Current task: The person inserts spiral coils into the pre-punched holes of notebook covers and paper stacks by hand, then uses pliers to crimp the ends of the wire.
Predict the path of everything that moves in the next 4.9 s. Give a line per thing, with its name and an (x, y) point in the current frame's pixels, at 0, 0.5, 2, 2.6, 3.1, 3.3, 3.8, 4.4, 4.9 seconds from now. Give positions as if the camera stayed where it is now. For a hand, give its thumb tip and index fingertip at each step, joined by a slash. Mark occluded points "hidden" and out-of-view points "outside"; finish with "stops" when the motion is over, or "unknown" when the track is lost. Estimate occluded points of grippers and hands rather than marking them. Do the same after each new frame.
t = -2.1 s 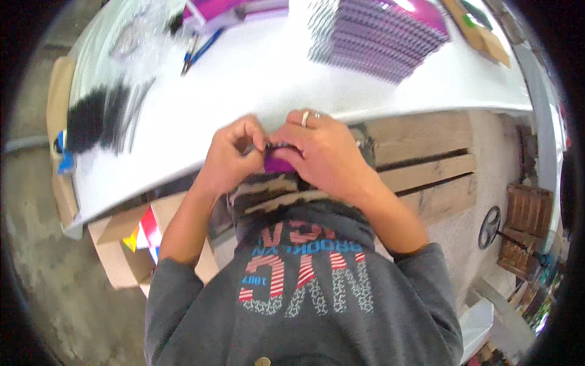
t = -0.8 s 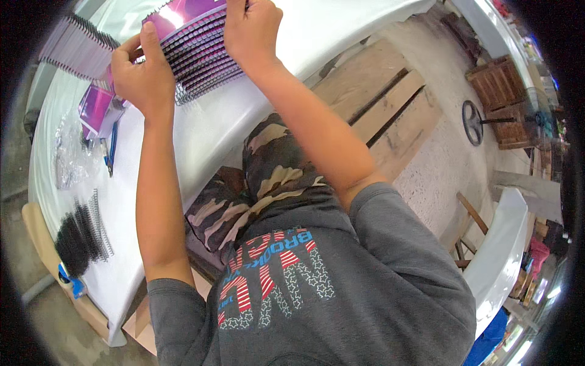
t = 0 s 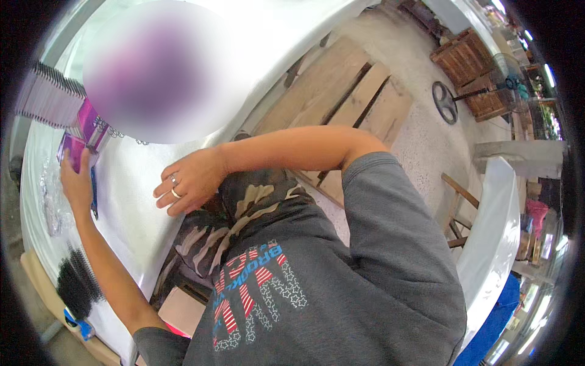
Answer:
purple notebook: (72, 149) (66, 153) (140, 196) stops
black spiral coil: hidden hidden hidden hidden hidden (90, 267) (93, 264) (118, 236) (116, 234)
left hand: (83, 152)/(68, 148) (76, 171)/(75, 159) (87, 253)/(86, 259) (90, 262)/(90, 269) (88, 262)/(89, 270) (90, 260)/(91, 267) (91, 259)/(92, 263) (111, 235)/(123, 239) (104, 220)/(123, 231)
right hand: (187, 211)/(172, 211) (192, 213)/(177, 210) (150, 190)/(137, 187) stops

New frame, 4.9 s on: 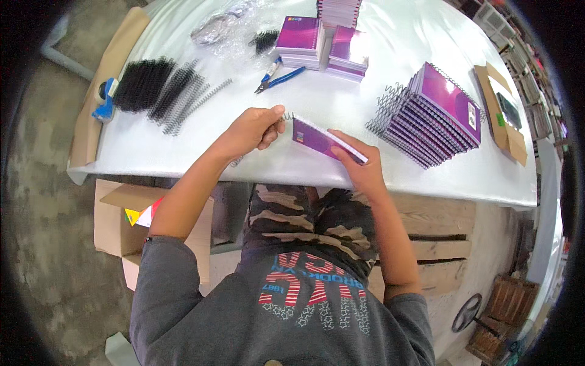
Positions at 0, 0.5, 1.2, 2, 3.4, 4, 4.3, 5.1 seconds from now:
purple notebook: (326, 140) (307, 143) (295, 162) (266, 175) (274, 166) (287, 160) (326, 182) (332, 193)
black spiral coil: (272, 126) (263, 108) (253, 114) (242, 147) (260, 141) (274, 138) (355, 171) (343, 181)
left hand: (283, 108)/(279, 134) (281, 130)/(287, 116) (272, 197)/(277, 152) (271, 182)/(246, 142) (299, 179)/(277, 140) (300, 225)/(287, 173) (317, 181)/(320, 151) (326, 173)/(332, 167)
right hand: (334, 150)/(330, 132) (321, 157)/(317, 136) (305, 176)/(299, 150) (280, 190)/(274, 165) (281, 182)/(276, 154) (284, 189)/(290, 147) (318, 201)/(343, 142) (344, 186)/(344, 171)

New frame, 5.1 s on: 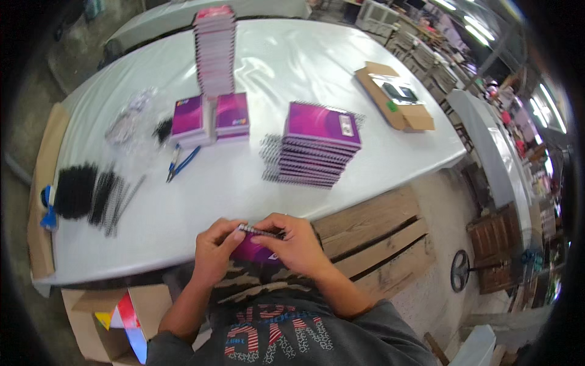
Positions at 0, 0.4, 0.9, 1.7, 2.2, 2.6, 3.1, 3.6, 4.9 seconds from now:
purple notebook: (257, 246) (260, 241) (257, 249) (345, 130) (331, 123) stops
purple notebook: (187, 115) (187, 115) (187, 115) (187, 115) (187, 115) (187, 115) (197, 135) (229, 206) (232, 203)
black spiral coil: (262, 232) (264, 227) (269, 236) (355, 163) (330, 140) (327, 137) stops
left hand: (241, 233)/(245, 226) (242, 229)/(246, 220) (242, 237)/(245, 228) (300, 155)/(288, 126) (302, 120)/(293, 115) (273, 112)/(267, 106) (203, 161)/(206, 149) (214, 215)/(207, 192) (115, 182)/(122, 183)
right hand: (258, 238)/(255, 226) (258, 232)/(256, 219) (258, 242)/(257, 232) (384, 151)/(392, 145) (358, 136)/(367, 126) (362, 141)/(375, 133) (262, 204)/(270, 178) (239, 207)/(232, 193) (242, 207)/(233, 193)

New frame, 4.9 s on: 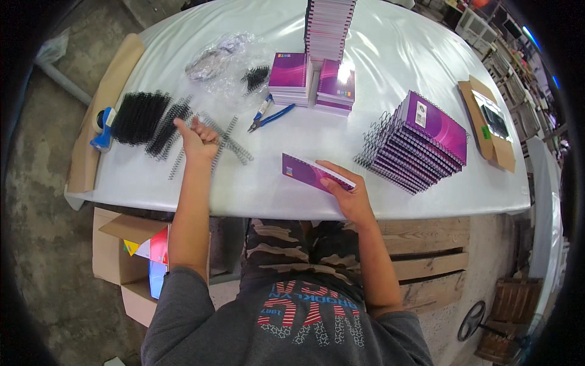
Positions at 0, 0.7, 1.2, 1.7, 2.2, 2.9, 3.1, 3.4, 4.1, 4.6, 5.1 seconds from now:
purple notebook: (316, 175) (319, 173) (312, 172) (301, 185) (280, 209) (295, 212) (289, 217) (296, 221) (329, 203) (326, 216) (359, 217)
black spiral coil: (218, 134) (264, 151) (258, 143) (256, 148) (241, 176) (257, 180) (275, 202) (283, 208) (340, 183) (343, 203) (375, 208)
left hand: (186, 119)/(195, 120) (276, 149)/(274, 157) (268, 150)/(265, 150) (263, 176)/(267, 166) (266, 190)/(226, 147) (289, 239)/(266, 186) (284, 224)/(256, 170) (302, 227)/(278, 174) (312, 215)/(314, 183) (315, 196)/(321, 189) (338, 199)/(337, 187)
right hand: (323, 181)/(318, 164) (325, 180)/(319, 162) (320, 180)/(315, 163) (304, 195)/(298, 176) (286, 216)/(276, 197) (287, 223)/(289, 197) (285, 226)/(285, 201) (286, 222)/(284, 198) (306, 222)/(334, 168) (328, 206)/(334, 199) (366, 211)/(379, 197)

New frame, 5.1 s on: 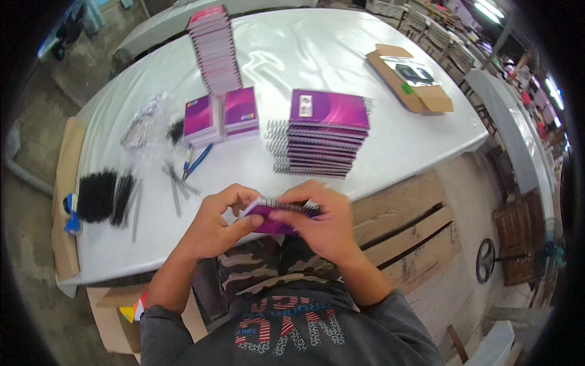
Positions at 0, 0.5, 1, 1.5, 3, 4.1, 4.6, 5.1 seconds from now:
purple notebook: (279, 220) (335, 104) stops
purple notebook: (240, 106) (240, 106) (241, 109) (253, 192) (253, 198) (234, 246) (232, 236) (228, 233)
black spiral coil: (292, 207) (341, 90) stops
black spiral coil: hidden hidden hidden (175, 192) (203, 191) (198, 233) (199, 220) (199, 213)
left hand: (257, 211)/(254, 201) (302, 90)/(295, 90) (237, 135)/(240, 125) (166, 170)/(161, 170) (219, 203)/(218, 193) (236, 245)/(179, 208) (246, 257)/(232, 238) (253, 266)/(232, 235)
right hand: (285, 212)/(290, 195) (367, 114)/(366, 106) (296, 176)/(297, 163) (267, 191)/(257, 182) (263, 206)/(252, 192) (244, 247)/(229, 231) (238, 247)/(228, 226) (231, 249)/(221, 222)

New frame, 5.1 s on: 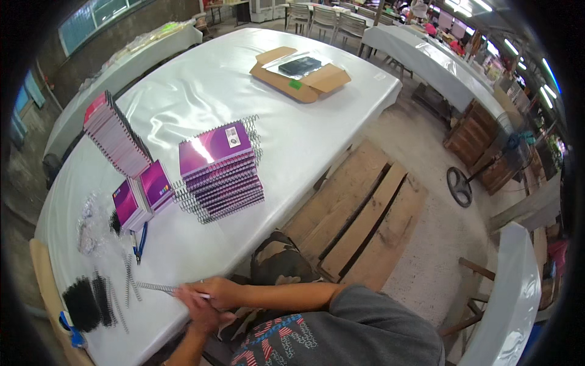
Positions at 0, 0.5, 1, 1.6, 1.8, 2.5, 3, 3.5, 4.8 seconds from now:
purple notebook: (194, 294) (196, 294) (192, 295) (210, 269) (209, 290) (219, 282) (217, 287) (223, 295) (211, 150)
black spiral coil: (163, 288) (163, 295) (170, 290) (199, 252) (203, 269) (221, 262) (220, 268) (225, 275) (219, 164)
left hand: (228, 312)/(193, 295) (200, 292)/(182, 284) (213, 304)/(180, 295) (167, 290)/(163, 271) (178, 274)/(179, 266) (199, 273)/(201, 262) (200, 283)/(198, 276) (209, 287)/(204, 283) (171, 162)/(181, 178)
right hand: (203, 306)/(182, 288) (200, 299)/(182, 291) (198, 299)/(175, 285) (194, 313)/(164, 272) (201, 282)/(194, 263) (209, 269)/(207, 262) (213, 280)/(210, 271) (219, 285)/(213, 275) (249, 144)/(247, 133)

